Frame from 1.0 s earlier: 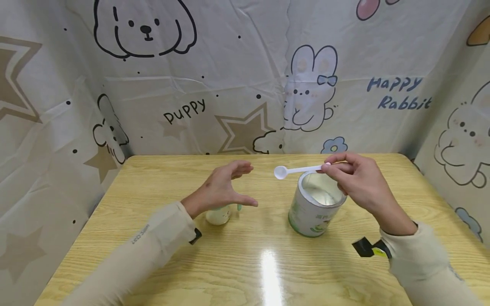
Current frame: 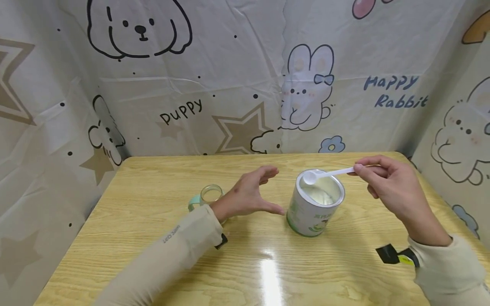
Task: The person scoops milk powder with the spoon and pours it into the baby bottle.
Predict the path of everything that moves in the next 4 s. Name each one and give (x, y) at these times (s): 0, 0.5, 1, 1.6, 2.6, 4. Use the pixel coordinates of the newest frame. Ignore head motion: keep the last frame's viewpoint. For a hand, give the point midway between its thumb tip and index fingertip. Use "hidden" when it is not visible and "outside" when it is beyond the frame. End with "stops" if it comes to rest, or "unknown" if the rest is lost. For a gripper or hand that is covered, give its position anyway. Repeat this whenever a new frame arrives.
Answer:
white plastic measuring spoon: (328, 173) (336, 176) (339, 180) (337, 183) (331, 190) (326, 193)
left hand: (280, 189) (288, 191) (293, 193) (295, 194) (296, 195) (288, 194)
right hand: (351, 167) (357, 169) (357, 171) (356, 172) (348, 177) (337, 177)

